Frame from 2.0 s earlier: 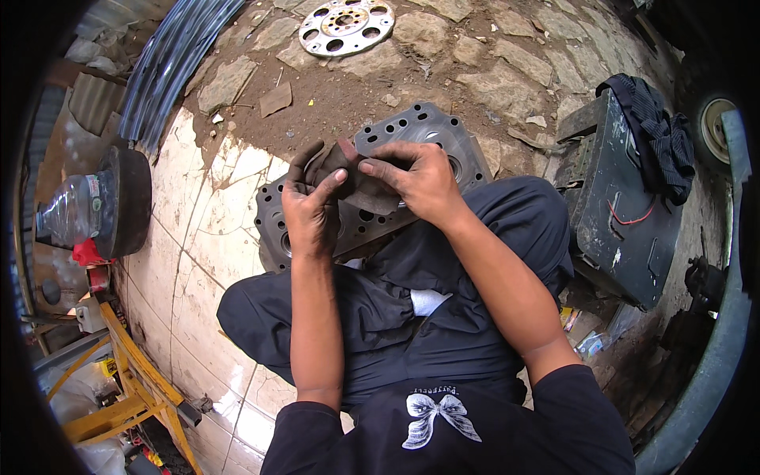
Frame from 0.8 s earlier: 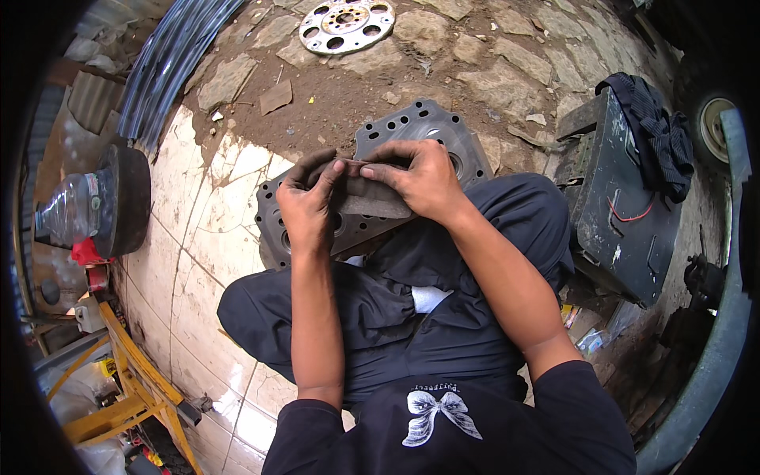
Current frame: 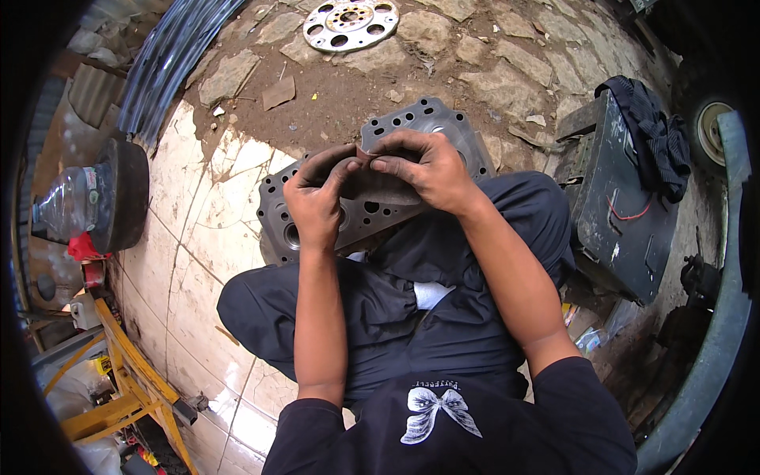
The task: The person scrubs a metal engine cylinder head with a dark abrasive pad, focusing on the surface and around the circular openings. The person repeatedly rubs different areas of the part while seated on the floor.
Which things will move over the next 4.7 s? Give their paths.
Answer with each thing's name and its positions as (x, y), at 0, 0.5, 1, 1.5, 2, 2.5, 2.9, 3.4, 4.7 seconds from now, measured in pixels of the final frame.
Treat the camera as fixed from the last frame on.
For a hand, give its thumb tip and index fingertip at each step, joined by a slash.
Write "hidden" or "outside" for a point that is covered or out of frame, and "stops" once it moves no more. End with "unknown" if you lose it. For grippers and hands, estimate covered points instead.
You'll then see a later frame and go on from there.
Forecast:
dark abrasive pad: (373, 178) (374, 166) (379, 168) (384, 155) (432, 122) (418, 135) stops
left hand: (354, 163)/(346, 149) (363, 160)/(359, 145) (364, 161)/(364, 148) (376, 163)/(374, 151) (298, 154)/(286, 144) (308, 155)/(297, 155) (308, 151)/(295, 160) (310, 151)/(295, 159) (301, 148)/(289, 159)
right hand: (373, 169)/(369, 156) (378, 161)/(380, 141) (372, 172)/(373, 151) (383, 153)/(384, 141) (424, 117)/(427, 109) (415, 124)/(418, 117) (413, 130)/(416, 126) (409, 130)/(415, 122) (411, 122)/(422, 110)

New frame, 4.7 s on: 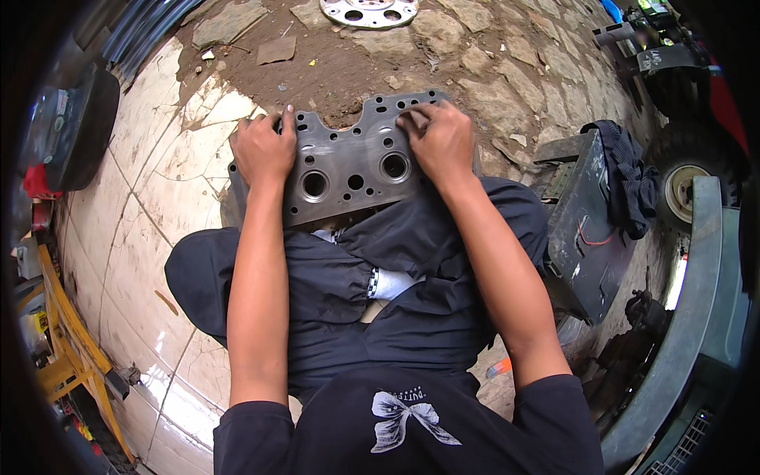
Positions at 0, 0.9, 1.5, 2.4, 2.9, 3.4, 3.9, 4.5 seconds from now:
dark abrasive pad: (414, 122) (408, 126) (414, 122) (425, 118) (426, 120) (434, 115) (438, 112) (419, 126)
right hand: (411, 109)/(424, 100) (408, 117)/(416, 110) (402, 118)/(412, 110) (406, 115)/(416, 107) (413, 116)/(424, 109) (413, 116)/(424, 105) (420, 111)/(430, 101) (410, 123)/(418, 112)

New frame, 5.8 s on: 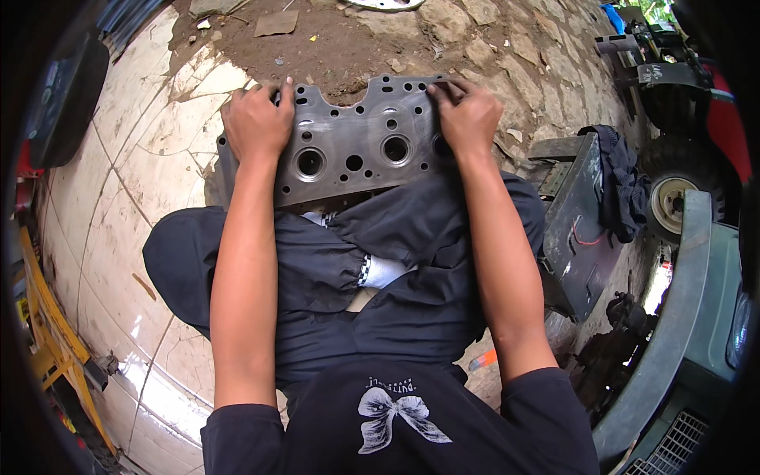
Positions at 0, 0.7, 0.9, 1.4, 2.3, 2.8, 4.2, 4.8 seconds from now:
dark abrasive pad: (446, 93) (439, 89) (442, 97) (417, 105) (406, 112) (408, 109) (430, 85) (440, 89)
right hand: (423, 91)/(433, 86) (423, 85)/(435, 78) (424, 90)/(436, 83) (404, 98)/(414, 93) (393, 107)/(402, 101) (396, 105)/(408, 99) (416, 85)/(424, 80) (425, 81)/(435, 76)

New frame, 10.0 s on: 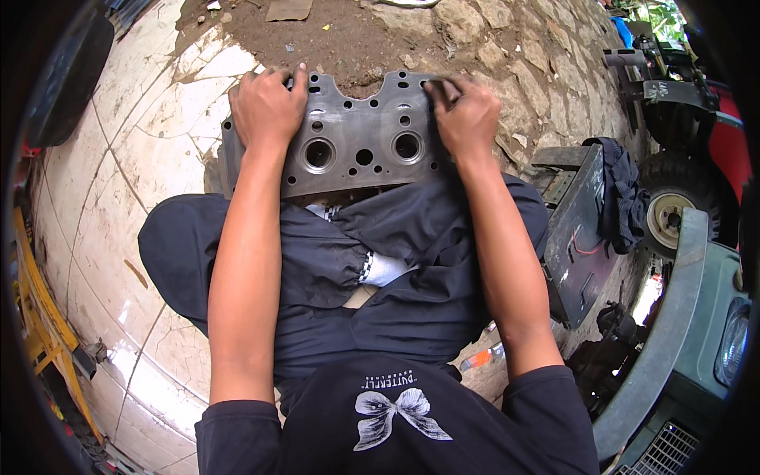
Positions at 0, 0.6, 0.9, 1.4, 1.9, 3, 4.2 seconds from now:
dark abrasive pad: (443, 91) (452, 85) (442, 96) (451, 99) (421, 102) (401, 95) (399, 82)
left hand: (302, 71)/(283, 81) (302, 70)/(282, 76) (302, 72)/(281, 79) (302, 72)/(281, 79) (308, 63)/(301, 65) (411, 96)/(406, 84) (400, 93)/(411, 84)
right hand: (430, 84)/(442, 76) (433, 83)/(444, 77) (427, 91)/(438, 84) (436, 92)/(447, 84) (397, 93)/(404, 89) (453, 51)/(450, 65) (442, 48)/(435, 81)

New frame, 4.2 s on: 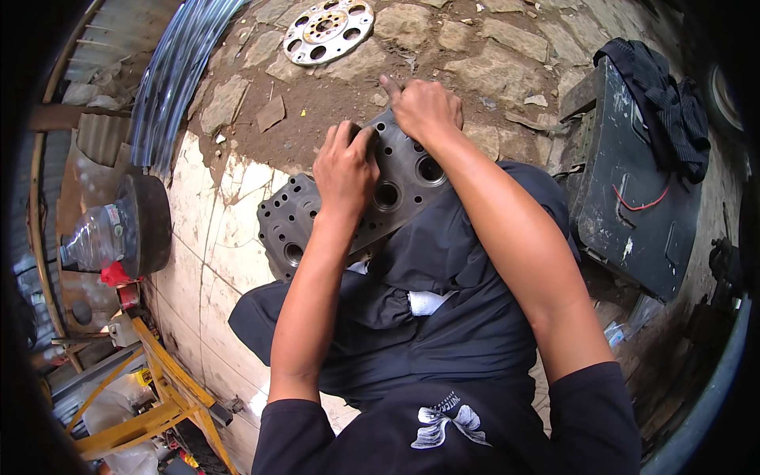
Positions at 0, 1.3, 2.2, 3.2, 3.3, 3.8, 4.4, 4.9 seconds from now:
dark abrasive pad: (361, 135) (365, 120) (358, 135) (355, 136) (354, 154) (354, 156) (359, 137) (362, 129)
left hand: (368, 143)/(372, 130) (363, 133)/(375, 114) (361, 146)/(373, 129) (356, 146)/(363, 130) (351, 165)/(360, 148) (348, 166)/(363, 146) (351, 148)/(366, 127) (357, 141)/(370, 124)

